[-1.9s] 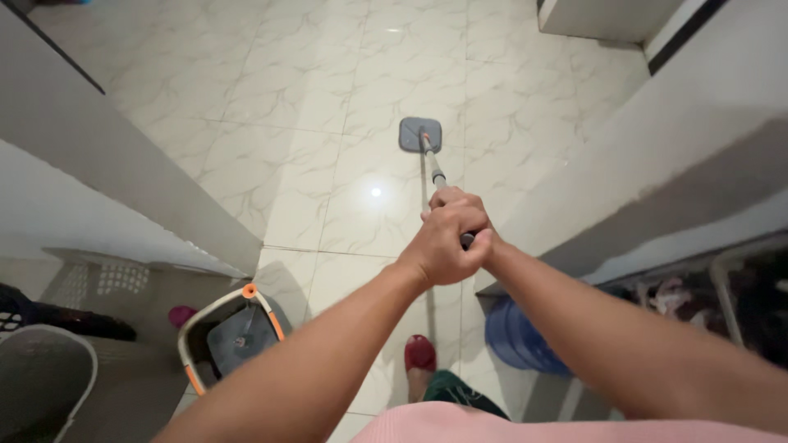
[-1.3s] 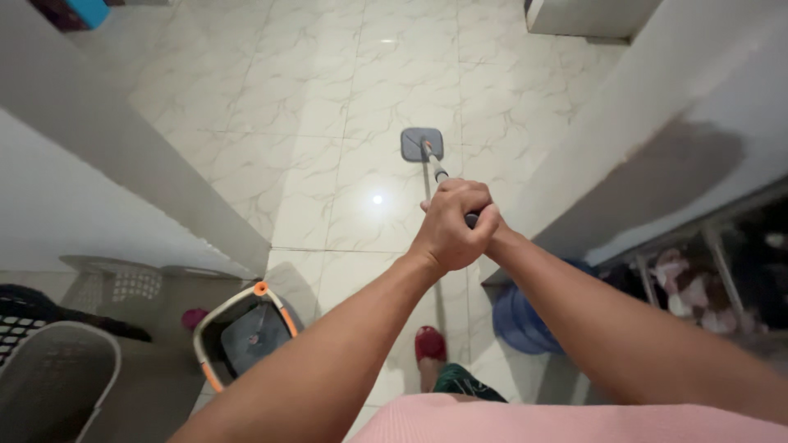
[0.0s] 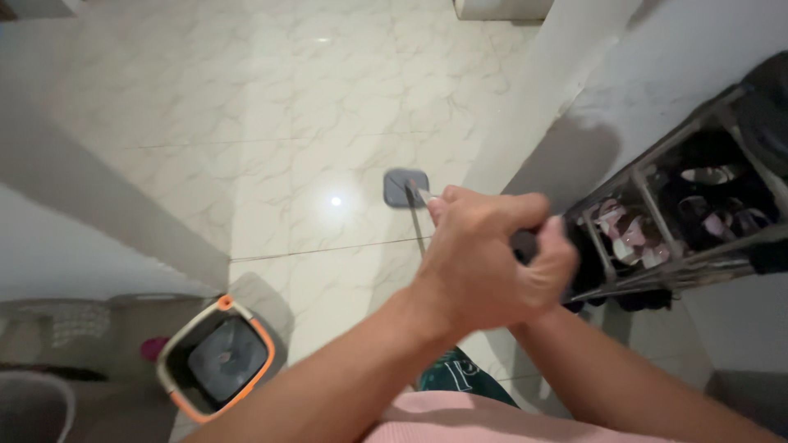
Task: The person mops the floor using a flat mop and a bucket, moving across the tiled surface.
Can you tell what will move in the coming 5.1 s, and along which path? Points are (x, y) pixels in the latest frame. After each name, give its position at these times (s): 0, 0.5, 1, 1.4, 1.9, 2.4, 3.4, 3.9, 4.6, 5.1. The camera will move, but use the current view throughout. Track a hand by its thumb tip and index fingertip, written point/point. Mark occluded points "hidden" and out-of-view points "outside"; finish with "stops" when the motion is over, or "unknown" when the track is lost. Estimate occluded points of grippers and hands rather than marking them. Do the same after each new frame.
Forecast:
gray flat mop: (417, 194) (418, 70) (426, 129) (400, 260) (382, 325) (445, 149) (386, 96) (329, 145) (344, 108) (323, 113)
left hand: (552, 224)/(526, 250) (465, 118)/(457, 123) (483, 168)/(473, 175) (530, 280)/(502, 295) (574, 340)/(534, 346) (523, 170)/(501, 191) (382, 104)/(369, 120) (216, 26)/(220, 87) (241, 37)/(248, 71) (215, 49)/(220, 82)
right hand: (425, 213)/(439, 214) (413, 129)/(425, 121) (410, 177)/(429, 174) (401, 247)/(423, 253) (407, 261)/(425, 234) (443, 183)/(446, 183) (373, 142)/(381, 136) (281, 117)/(296, 136) (301, 116)/(314, 131) (280, 120)/(285, 132)

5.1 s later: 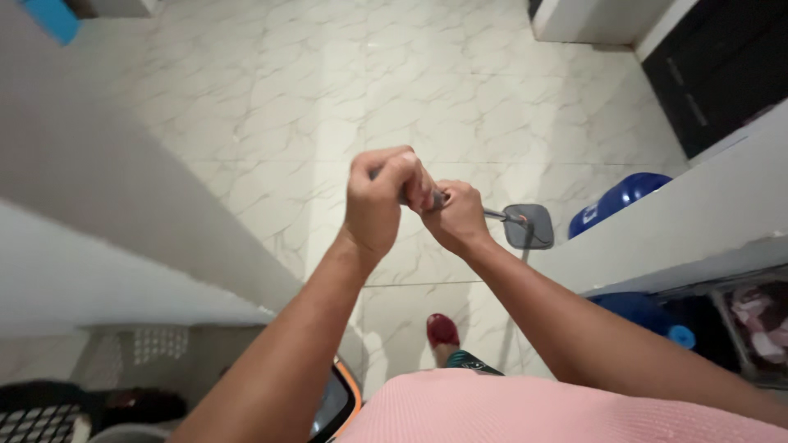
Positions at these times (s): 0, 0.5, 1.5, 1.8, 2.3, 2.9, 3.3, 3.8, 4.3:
gray flat mop: (492, 214) (449, 240) (594, 107) (585, 125) (460, 184) (492, 125) (569, 81) (552, 85) (467, 193)
left hand: (406, 161)/(407, 196) (330, 182)/(336, 222) (544, 61)/(543, 80) (525, 61)/(525, 83) (304, 66)/(314, 100) (368, 35)/(376, 62) (505, 38)/(509, 54) (490, 32)/(493, 51) (456, 140)/(454, 177)
right hand: (419, 197)/(422, 209) (364, 219)/(381, 229) (522, 111)/(526, 110) (505, 107)/(511, 114) (346, 145)/(367, 151) (409, 104)/(416, 110) (517, 86)/(517, 82) (498, 86)/(498, 78) (426, 189)/(423, 167)

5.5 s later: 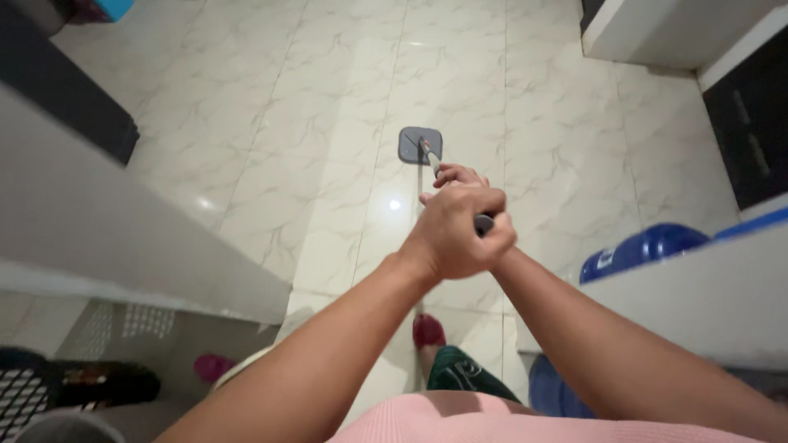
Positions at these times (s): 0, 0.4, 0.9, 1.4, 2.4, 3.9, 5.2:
gray flat mop: (432, 159) (450, 71) (448, 61) (397, 233) outside (409, 59) (278, 422)
left hand: (499, 221)/(484, 224) (484, 110)/(482, 112) (478, 97)/(469, 106) (456, 309)/(446, 305) outside (431, 98)/(426, 101) outside
right hand: (422, 198)/(437, 184) (458, 140)/(476, 104) (465, 147)/(486, 113) (405, 255)/(400, 234) (405, 378)/(352, 389) (425, 161)/(438, 139) (284, 408)/(272, 372)

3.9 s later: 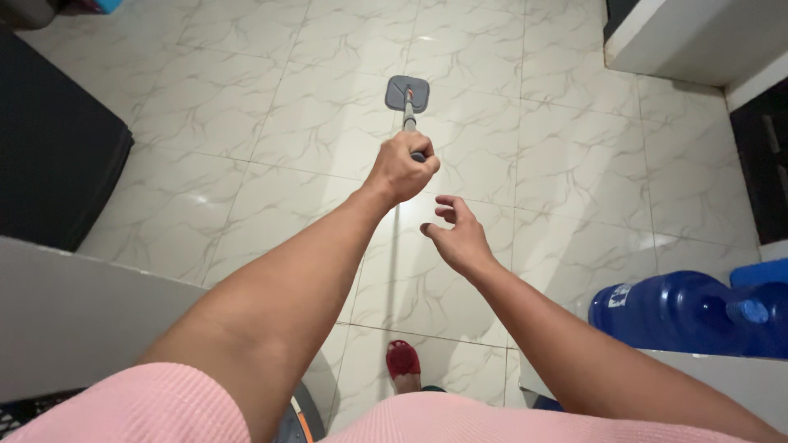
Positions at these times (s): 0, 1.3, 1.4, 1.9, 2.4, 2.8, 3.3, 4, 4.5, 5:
gray flat mop: (409, 116) outside outside outside (280, 399) (349, 130) (374, 93) (301, 397) outside outside
left hand: (433, 160)/(427, 162) outside unknown
right hand: (424, 228)/(440, 200) outside outside outside (286, 328)/(312, 320) (358, 169)/(364, 155) (409, 172)/(421, 138) (316, 388)/(320, 373) outside outside

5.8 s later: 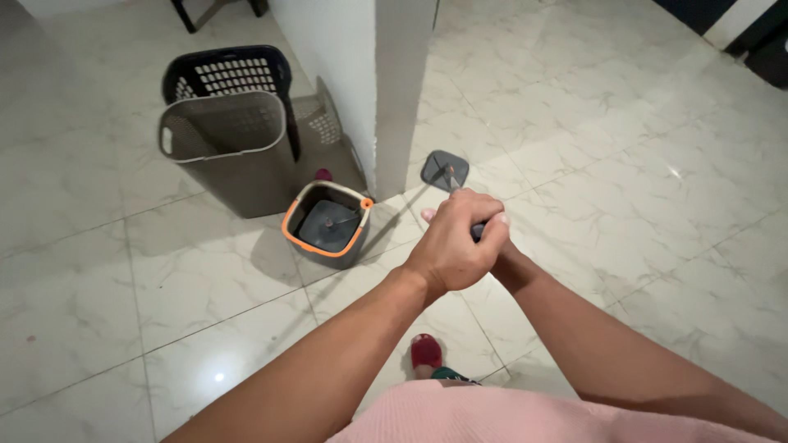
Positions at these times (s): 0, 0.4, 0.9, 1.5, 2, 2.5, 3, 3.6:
gray flat mop: (453, 182) (348, 293) (317, 341) (354, 284) (328, 331) (361, 285) (384, 210) (549, 15)
left hand: (504, 222)/(487, 237) (477, 278)/(448, 309) (446, 378)/(410, 400) (438, 348)/(411, 356) (437, 365)/(409, 384) (422, 366)/(399, 375) (498, 164)/(469, 184) (576, 8)/outside
right hand: (427, 218)/(448, 224) (380, 249)/(395, 255) (445, 277)/(416, 284) (393, 274)/(388, 273) (372, 285)/(373, 286) (439, 278)/(425, 296) (459, 163)/(442, 159) (489, 92)/(491, 68)

